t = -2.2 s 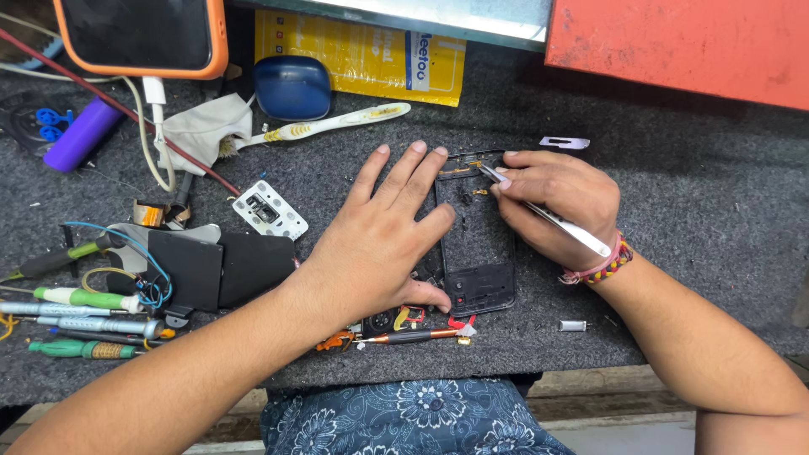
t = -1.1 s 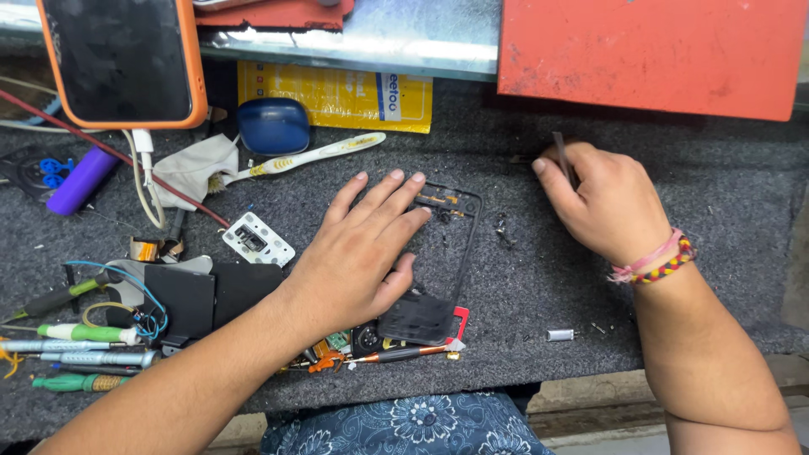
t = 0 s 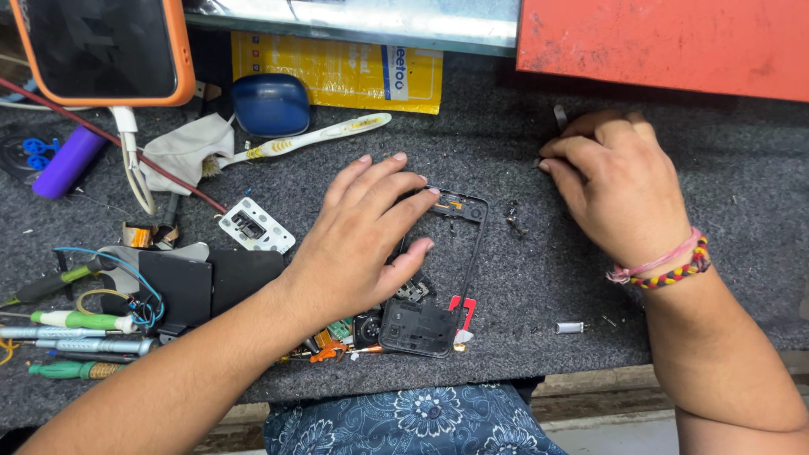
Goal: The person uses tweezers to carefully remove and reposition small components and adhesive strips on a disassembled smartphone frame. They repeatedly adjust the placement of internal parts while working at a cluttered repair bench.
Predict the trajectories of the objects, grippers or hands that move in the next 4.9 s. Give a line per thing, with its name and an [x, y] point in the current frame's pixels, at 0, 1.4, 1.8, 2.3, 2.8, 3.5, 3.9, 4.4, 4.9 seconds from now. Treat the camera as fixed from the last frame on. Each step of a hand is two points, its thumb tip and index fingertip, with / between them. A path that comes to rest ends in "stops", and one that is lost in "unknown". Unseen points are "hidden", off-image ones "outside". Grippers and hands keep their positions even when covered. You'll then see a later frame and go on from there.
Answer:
black smartphone frame: [434, 272] [430, 278] [429, 281] [426, 281] [429, 282] [428, 281] [425, 283] [425, 280] [452, 272]
left hand: [425, 247]/[434, 196] [435, 243]/[449, 249] [434, 242]/[448, 243] [432, 239]/[449, 238] [433, 243]/[454, 237] [436, 238]/[455, 237] [431, 241]/[451, 229] [430, 225]/[446, 226] [437, 243]/[445, 228]
right hand: [547, 165]/[547, 152] [478, 223]/[486, 215] [472, 221]/[477, 213] [477, 220]/[462, 216] [465, 221]/[466, 215] [470, 229]/[477, 215] [470, 233]/[474, 222] [472, 221]/[484, 207] [467, 210]/[473, 193]

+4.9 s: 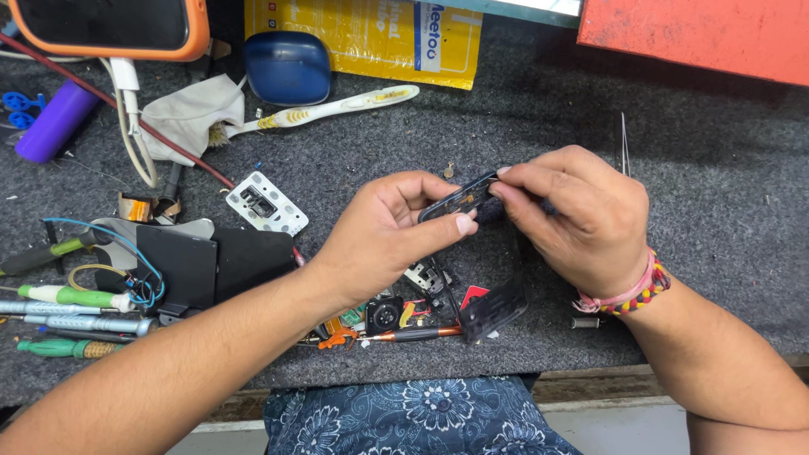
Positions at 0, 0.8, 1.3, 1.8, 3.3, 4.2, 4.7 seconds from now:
black smartphone frame: [478, 255] [488, 248] [491, 242] [490, 239] [489, 233] stops
left hand: [464, 223]/[471, 208] [456, 211]/[455, 207] [459, 214]/[465, 207] [452, 206]/[456, 198] [449, 199]/[453, 189] stops
right hand: [498, 190]/[509, 172] [478, 209]/[485, 201] [480, 206]/[491, 201] [500, 202]/[512, 193] [520, 202]/[512, 180] [485, 205]/[483, 186] [484, 201]/[482, 182]

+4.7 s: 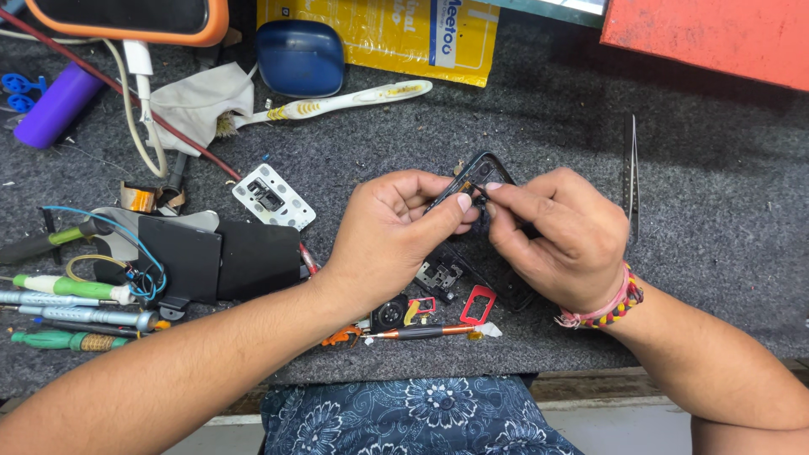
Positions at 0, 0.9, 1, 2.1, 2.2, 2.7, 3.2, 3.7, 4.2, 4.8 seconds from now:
black smartphone frame: [504, 233] [518, 226] [519, 227] [523, 229] [523, 228] stops
left hand: [460, 202]/[467, 196] [466, 213]/[477, 197] [466, 214]/[477, 197] [474, 216]/[482, 207] [472, 214]/[480, 205] [471, 215]/[479, 208] [469, 215]/[485, 198] [469, 217]/[488, 194] [468, 219]/[482, 201] [468, 220]/[486, 201]
right hand: [497, 205]/[497, 187] [486, 212]/[487, 198] [486, 211]/[487, 199] [501, 208]/[505, 193] [502, 211]/[507, 199] [499, 210]/[498, 195] [483, 221]/[486, 208] [489, 222]/[484, 204] [498, 216]/[499, 199] [488, 227]/[484, 204]

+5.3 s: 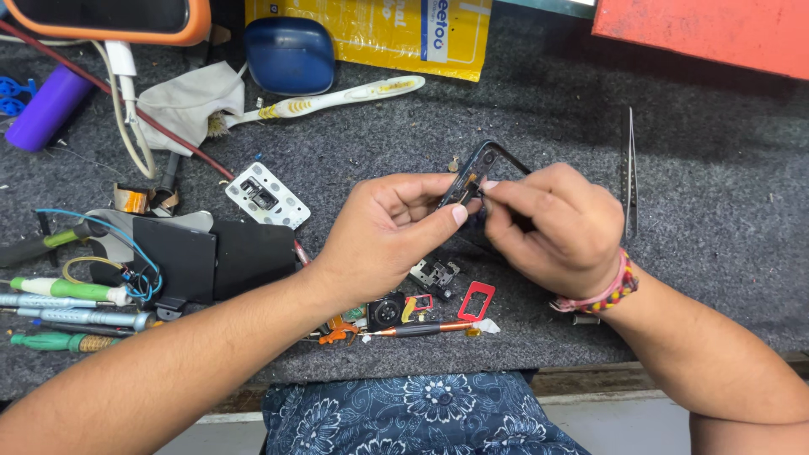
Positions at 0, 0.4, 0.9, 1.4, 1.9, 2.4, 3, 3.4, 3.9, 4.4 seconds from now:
black smartphone frame: [517, 215] [527, 215] [534, 213] [537, 212] [540, 209] [540, 208] [541, 204] [539, 204] [539, 204] [538, 211]
small scalpel blade: hidden [496, 185] [493, 190] [492, 197] [492, 200] [492, 198] [494, 197] [488, 196] [484, 195] [604, 138]
left hand: [459, 212]/[476, 189] [451, 207]/[478, 195] [452, 217]/[477, 193] [456, 221]/[478, 195] [461, 226]/[485, 196] [460, 227]/[484, 197] [463, 224]/[487, 198] [460, 224]/[486, 199] [459, 224]/[485, 198] [459, 208]/[464, 155]
right hand: [494, 198]/[494, 188] [511, 196]/[516, 182] [510, 199]/[512, 183] [510, 206]/[508, 193] [508, 206]/[508, 195] [509, 205]/[507, 193] [509, 205]/[505, 195] [503, 206]/[502, 192] [495, 206]/[494, 191] [615, 138]/[613, 129]

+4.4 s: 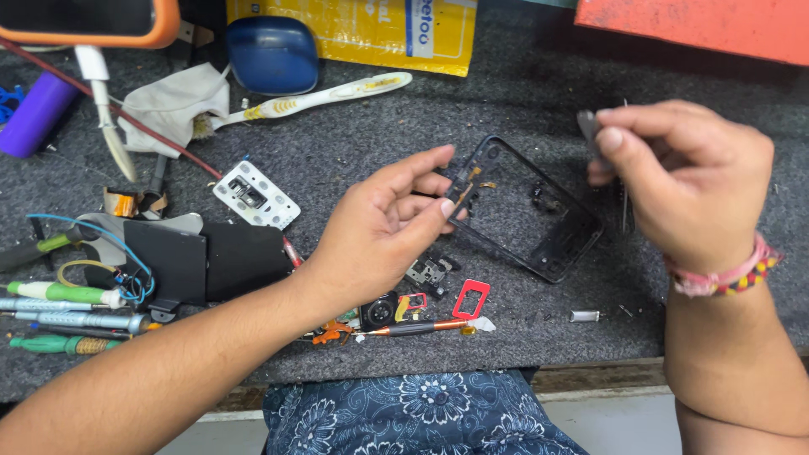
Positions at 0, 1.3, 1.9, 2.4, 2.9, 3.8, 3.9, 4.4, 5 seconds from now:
metal tweezers: [626, 177] [538, 204] [531, 209] [529, 218] stops
small scalpel blade: [590, 133] [580, 117] stops
left hand: [446, 208]/[451, 154] [430, 227]/[438, 208] stops
right hand: [601, 133]/[599, 124] [490, 194]/[516, 194] [482, 201]/[509, 200] [482, 206]/[511, 208] [476, 204]/[503, 209] [478, 207]/[506, 211] [476, 207]/[505, 212] [477, 207]/[504, 213] [476, 214]/[496, 216]

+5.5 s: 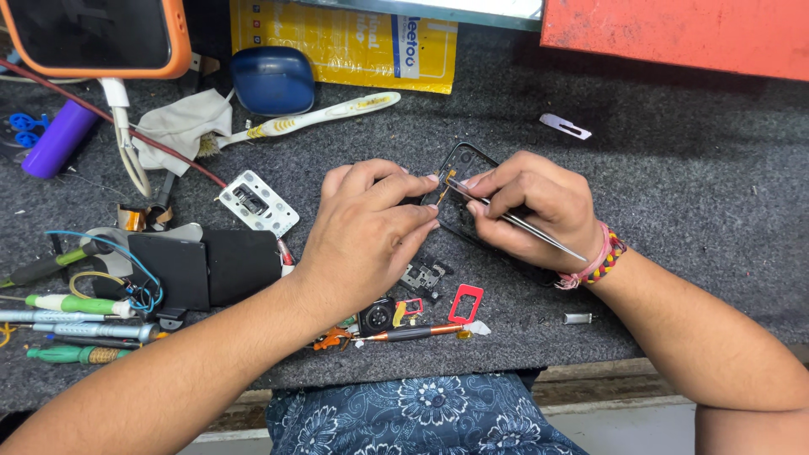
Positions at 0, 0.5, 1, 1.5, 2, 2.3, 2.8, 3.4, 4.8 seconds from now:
metal tweezers: [516, 220] [521, 217] [517, 216] [528, 216] [520, 218] [523, 220] [539, 215] [525, 245] [516, 247]
left hand: [429, 231]/[435, 216] [431, 232]/[434, 217] [433, 232]/[434, 214] [432, 232]/[436, 208] [433, 230]/[436, 207] [433, 230]/[438, 204] [435, 232]/[442, 194] [435, 229]/[441, 171] [434, 230]/[438, 167]
right hand: [470, 211]/[495, 211] [470, 210]/[496, 211] [474, 215]/[498, 215] [480, 206]/[505, 212] [472, 212]/[499, 214] [475, 220]/[500, 219] [488, 216]/[517, 219] [468, 205]/[473, 193] [462, 206]/[463, 196]

